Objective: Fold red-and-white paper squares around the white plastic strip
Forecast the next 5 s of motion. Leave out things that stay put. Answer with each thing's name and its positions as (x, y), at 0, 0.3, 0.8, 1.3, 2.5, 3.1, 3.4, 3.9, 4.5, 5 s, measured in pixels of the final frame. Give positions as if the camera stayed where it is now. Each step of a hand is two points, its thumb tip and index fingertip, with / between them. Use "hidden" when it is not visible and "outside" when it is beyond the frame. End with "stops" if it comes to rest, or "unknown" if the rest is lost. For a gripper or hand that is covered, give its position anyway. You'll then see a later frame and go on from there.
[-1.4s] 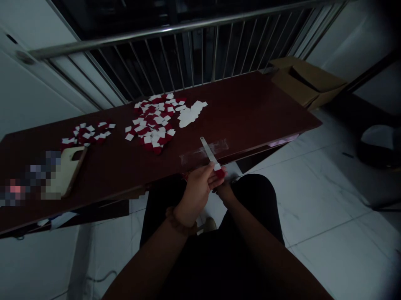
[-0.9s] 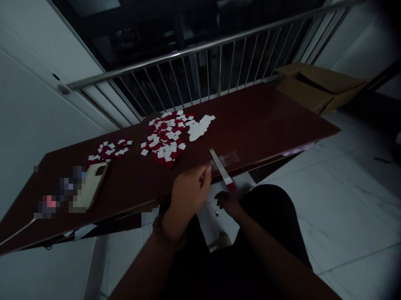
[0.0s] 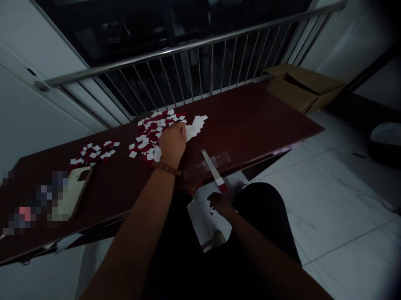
white paper square: hidden (197, 147) (223, 217) (212, 167) (217, 177) (220, 182) stops
left hand: (184, 126)/(186, 128) (191, 153)/(191, 152) (223, 229)/(224, 220) (212, 167)/(211, 166) (209, 171)/(219, 174) (209, 173)/(219, 178) stops
right hand: (210, 199)/(208, 202) (206, 203)/(206, 209) (222, 213)/(220, 226) (233, 176)/(228, 183) (216, 175)/(213, 185) (221, 184)/(216, 193) (218, 178)/(214, 187) (220, 182)/(215, 188) (222, 176)/(217, 185) (222, 176)/(220, 186)

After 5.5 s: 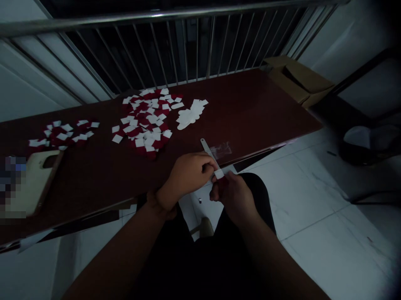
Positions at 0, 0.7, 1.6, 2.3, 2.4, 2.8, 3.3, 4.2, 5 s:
left hand: (208, 166)/(216, 171) (209, 165)/(219, 170) (215, 175)/(214, 182) (221, 177)/(221, 185) (222, 178)/(219, 185) (222, 176)/(219, 182) (216, 177)/(218, 183) (220, 178)/(223, 183) (220, 175)/(222, 180)
right hand: (226, 171)/(214, 179) (219, 173)/(213, 180) (226, 175)/(225, 192) (226, 175)/(227, 190) (227, 175)/(228, 191) (221, 173)/(226, 185) (224, 174)/(226, 186) (232, 172)/(235, 187) (223, 172)/(226, 178)

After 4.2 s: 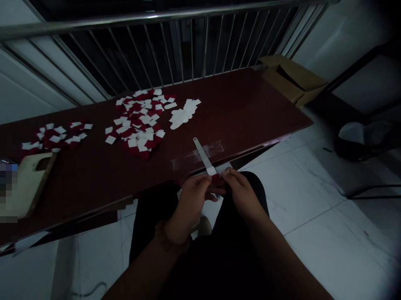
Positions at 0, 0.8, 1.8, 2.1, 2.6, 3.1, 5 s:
red-and-white paper square: (214, 177) (212, 176) (214, 178) (214, 177) (214, 176) (199, 197) (73, 146)
white paper square: (211, 171) (211, 170) (211, 172) (212, 172) (212, 172) (197, 189) hidden
left hand: (212, 176)/(215, 181) (212, 173)/(214, 178) (208, 171)/(214, 182) (214, 176)/(216, 186) (218, 175)/(217, 178) (199, 198)/(201, 202) (72, 144)/(66, 140)
right hand: (223, 170)/(227, 185) (215, 171)/(218, 177) (220, 172)/(222, 181) (220, 173)/(224, 186) unknown

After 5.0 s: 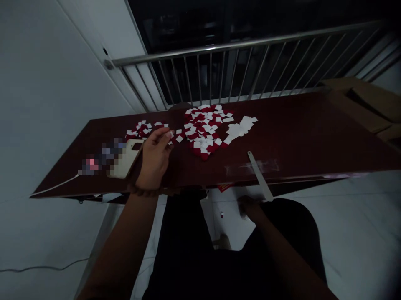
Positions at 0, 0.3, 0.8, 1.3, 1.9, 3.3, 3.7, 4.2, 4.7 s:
red-and-white paper square: hidden (220, 187) (258, 212) (258, 202) (259, 204) (259, 196) (259, 196) (259, 191) (256, 187)
left hand: (173, 133)/(168, 130) (225, 183)/(218, 178) (269, 207)/(265, 204) (268, 200)/(266, 199) (265, 198)/(264, 202) (266, 190)/(267, 194) (274, 190)/(276, 197) (272, 184)/(274, 189) (265, 181)/(273, 187)
right hand: (240, 200)/(238, 202) (237, 204)/(236, 212) (271, 207)/(268, 215) (272, 199)/(273, 206) (273, 198)/(275, 205) (279, 188)/(274, 198) (267, 199)/(262, 206) (243, 202)/(240, 205) (241, 202)/(238, 207)

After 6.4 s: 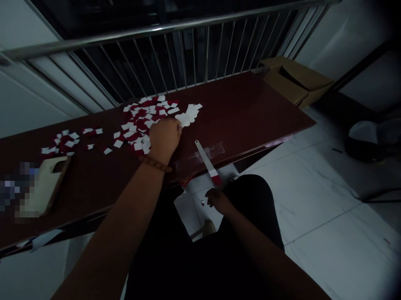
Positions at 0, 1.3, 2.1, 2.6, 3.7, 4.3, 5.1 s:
white paper square: hidden hidden (205, 175) (211, 200) (209, 163) (210, 167) (213, 172)
left hand: (180, 128)/(182, 128) (162, 116)/(164, 116) (207, 179)/(206, 177) (212, 195)/(211, 198) (211, 164)/(208, 164) (203, 165)/(213, 163) (204, 166)/(213, 166)
right hand: (207, 196)/(206, 198) (208, 196)/(207, 198) (206, 198)/(204, 201) (213, 203)/(213, 218) (212, 169)/(209, 179) (210, 168)/(208, 178) (220, 169)/(208, 179)

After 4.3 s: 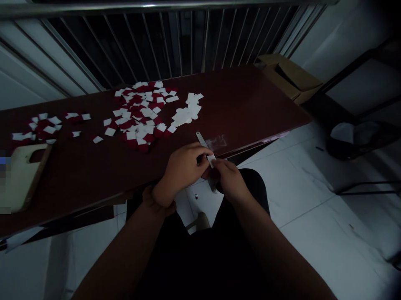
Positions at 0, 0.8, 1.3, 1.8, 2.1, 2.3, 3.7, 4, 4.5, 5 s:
left hand: (204, 157)/(214, 155) (205, 158)/(214, 159) (206, 159)/(214, 162) (206, 159)/(214, 162) (205, 158)/(214, 161) (206, 159)/(214, 162) (208, 164)/(207, 172) (214, 166)/(216, 170) (214, 166)/(213, 166) (214, 166)/(213, 166)
right hand: (212, 161)/(209, 170) (222, 162)/(209, 172) (212, 162)/(209, 171) (212, 162)/(209, 171) (216, 165)/(211, 172) (216, 165)/(211, 174) (219, 165)/(216, 175) (219, 165)/(216, 175) (220, 162)/(222, 167) (218, 160)/(220, 165)

